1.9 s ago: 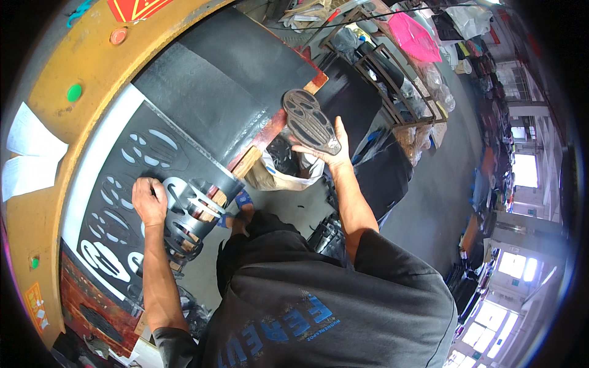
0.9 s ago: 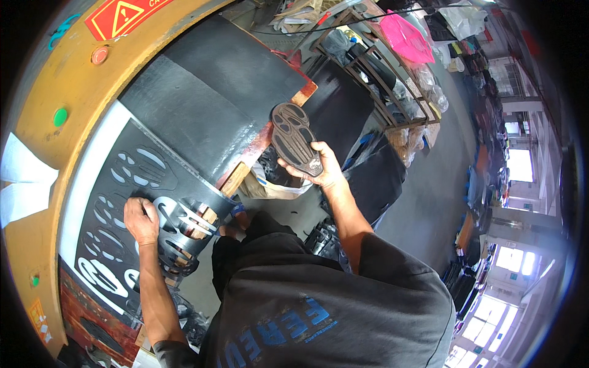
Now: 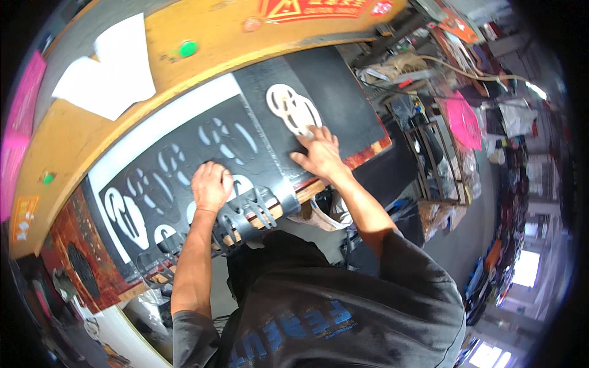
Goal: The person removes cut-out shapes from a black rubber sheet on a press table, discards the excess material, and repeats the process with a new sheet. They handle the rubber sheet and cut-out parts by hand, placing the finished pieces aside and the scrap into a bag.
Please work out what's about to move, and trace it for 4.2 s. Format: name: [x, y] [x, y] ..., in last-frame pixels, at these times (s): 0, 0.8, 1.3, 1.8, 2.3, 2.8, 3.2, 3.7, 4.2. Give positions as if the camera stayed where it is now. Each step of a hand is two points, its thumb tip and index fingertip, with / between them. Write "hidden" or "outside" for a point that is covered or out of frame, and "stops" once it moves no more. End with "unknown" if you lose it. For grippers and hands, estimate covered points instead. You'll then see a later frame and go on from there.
sole-shaped cutting die: [294, 111] [245, 122] stops
black perforated rubber sheet: [190, 184] [190, 184] [188, 196] [190, 197] [190, 196] [187, 198] [186, 205] stops
black slotted rubber cut-out: [150, 191] [150, 191] [156, 192] [161, 191] [157, 190] [142, 185] [149, 192] [164, 194] [150, 191]
left hand: [225, 172]/[221, 175] [189, 233]/[196, 233] [181, 223]/[188, 224] [172, 214]/[169, 217] [170, 210]/[170, 219] [171, 209]/[171, 219] [148, 211]/[148, 211] [139, 197]/[145, 202] [149, 211]/[156, 208]
right hand: [294, 156]/[301, 134] [198, 222]/[182, 202] [186, 211]/[180, 200] [139, 156]/[142, 158] [163, 193]/[163, 190] [128, 171]/[137, 165] [164, 206]/[161, 202] [139, 183]/[143, 175] [138, 175]/[145, 179]

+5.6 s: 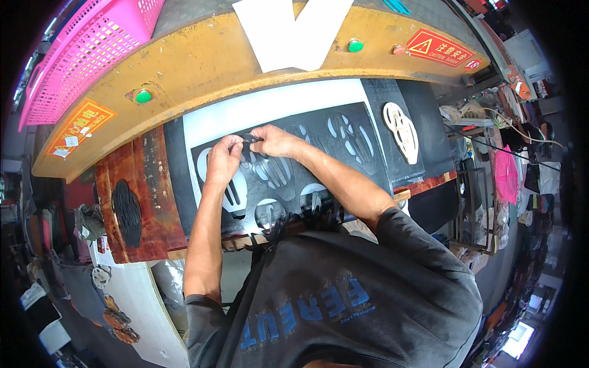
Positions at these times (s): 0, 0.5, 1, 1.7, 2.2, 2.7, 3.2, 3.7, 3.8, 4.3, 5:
black slotted rubber cut-out: [251, 150] [255, 153] [255, 154] [256, 149] [252, 149] [253, 150] [248, 157] [251, 156] [252, 158] [270, 155] [251, 150]
left hand: [239, 145]/[239, 143] [237, 149]/[232, 141] [237, 150]/[232, 140] [247, 145]/[246, 138] [247, 158]/[245, 155] [247, 160]/[246, 155] [254, 179]/[254, 178] [261, 202]/[260, 201] [261, 209]/[260, 209] [235, 235]/[234, 233] [261, 163]/[262, 161]
right hand: [251, 148]/[252, 148] [252, 145]/[252, 147] [253, 144]/[253, 145] [253, 146]/[255, 147] [251, 146]/[253, 147] [245, 147]/[245, 146] [243, 145]/[249, 144] [245, 140]/[249, 140] [245, 142]/[250, 141] [255, 120]/[256, 126] [261, 132]/[258, 137]

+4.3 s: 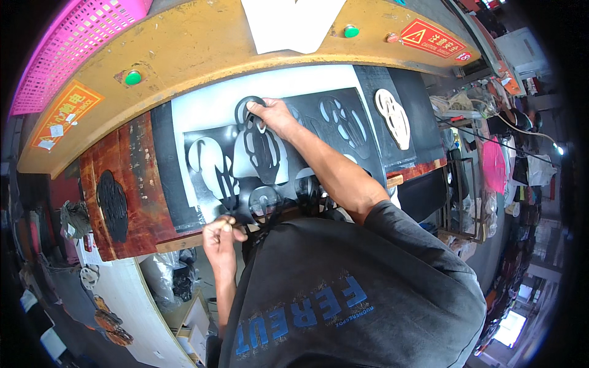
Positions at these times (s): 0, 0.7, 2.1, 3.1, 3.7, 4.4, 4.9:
black slotted rubber cut-out: [260, 140] [243, 133] [226, 133] [247, 161] [159, 165] [108, 199] [111, 201]
left hand: [227, 223]/[226, 221] [253, 148]/[253, 145] [240, 141]/[243, 144] [258, 160]/[249, 157] [151, 176]/[153, 167] [86, 188]/[88, 187] [122, 179]/[116, 172]
right hand: [247, 103]/[247, 110] [254, 114]/[250, 120] [268, 141]/[271, 144] [270, 107]/[266, 112] [283, 114]/[280, 118] [288, 113]/[286, 116] [295, 112]/[291, 115]

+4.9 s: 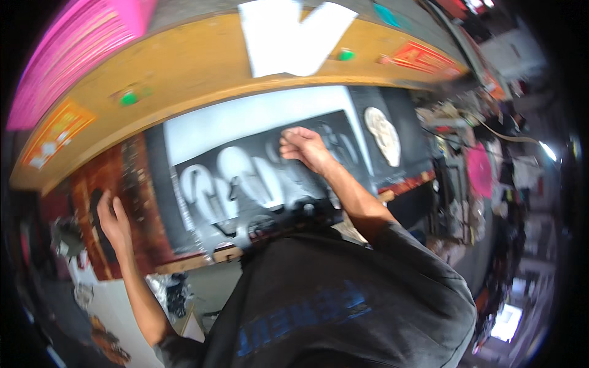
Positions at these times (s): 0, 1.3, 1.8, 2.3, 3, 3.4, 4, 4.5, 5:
black perforated rubber sheet: [278, 182] [288, 194] [290, 184] [286, 186] [287, 191] [286, 191] [280, 192] stops
black slotted rubber cut-out: [294, 167] [299, 150] [297, 155] [292, 157] [310, 139] [305, 154] [307, 139] [313, 145] [299, 181]
left hand: [116, 201]/[110, 194] [294, 195]/[282, 178] [333, 178]/[314, 185] [323, 179]/[313, 187] [318, 175]/[315, 187] [325, 168]/[329, 177] [322, 214]/[313, 221] [300, 168]/[298, 176] [295, 179]/[297, 177]
right hand: [290, 134]/[286, 137] [311, 141]/[313, 143] [305, 146]/[308, 156] [299, 141]/[303, 151] [311, 104]/[313, 119] [313, 137]/[311, 150] [324, 101]/[323, 113] [325, 121]/[320, 130] [320, 203]/[311, 187]

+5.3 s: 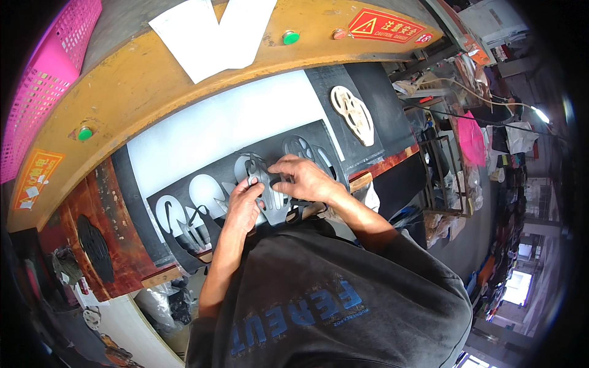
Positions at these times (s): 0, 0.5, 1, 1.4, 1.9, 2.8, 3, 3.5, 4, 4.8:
black slotted rubber cut-out: [267, 189] [265, 181] [264, 182] [271, 178] [269, 183] [278, 187] [277, 187] [279, 187] [284, 191] [280, 186]
left hand: [263, 183]/[262, 179] [265, 176]/[264, 174] [257, 164]/[260, 168] [272, 179]/[273, 185] [268, 177]/[270, 182] [280, 185]/[279, 185] [288, 200]/[286, 199] [284, 197]/[285, 196] [271, 187]/[278, 192] [282, 190]/[286, 198]
right hand: [278, 188]/[272, 171] [278, 187]/[277, 184] [281, 205]/[283, 202] [282, 197]/[285, 193] [286, 208]/[289, 203] [286, 208]/[285, 206] [286, 207]/[285, 210] [292, 206]/[296, 212] [312, 202]/[300, 181] [286, 182]/[284, 183]

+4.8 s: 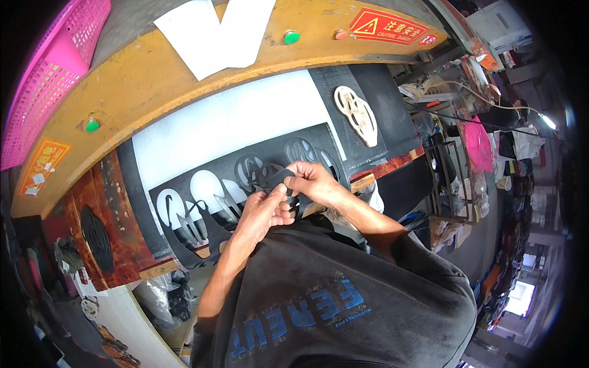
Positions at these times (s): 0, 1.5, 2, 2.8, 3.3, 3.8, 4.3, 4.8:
black perforated rubber sheet: [245, 189] [245, 189] [246, 190] [245, 191] [236, 194] [235, 191] [223, 191] [233, 202]
black slotted rubber cut-out: [279, 184] [282, 188] [273, 168] [276, 106] [102, 169] [57, 184] [83, 227] [93, 239]
left hand: [281, 188]/[285, 196] [288, 194]/[296, 202] [285, 196]/[282, 206] [271, 215]/[263, 211] [232, 215]/[231, 211] [222, 207]/[224, 212] [221, 204]/[225, 210] [217, 204]/[221, 211]
right hand: [285, 180]/[283, 181] [294, 186]/[290, 186] [280, 154]/[278, 157] [284, 86]/[281, 81] [88, 136]/[92, 132] [43, 182]/[47, 179] [63, 215]/[63, 211] [129, 270]/[121, 266]

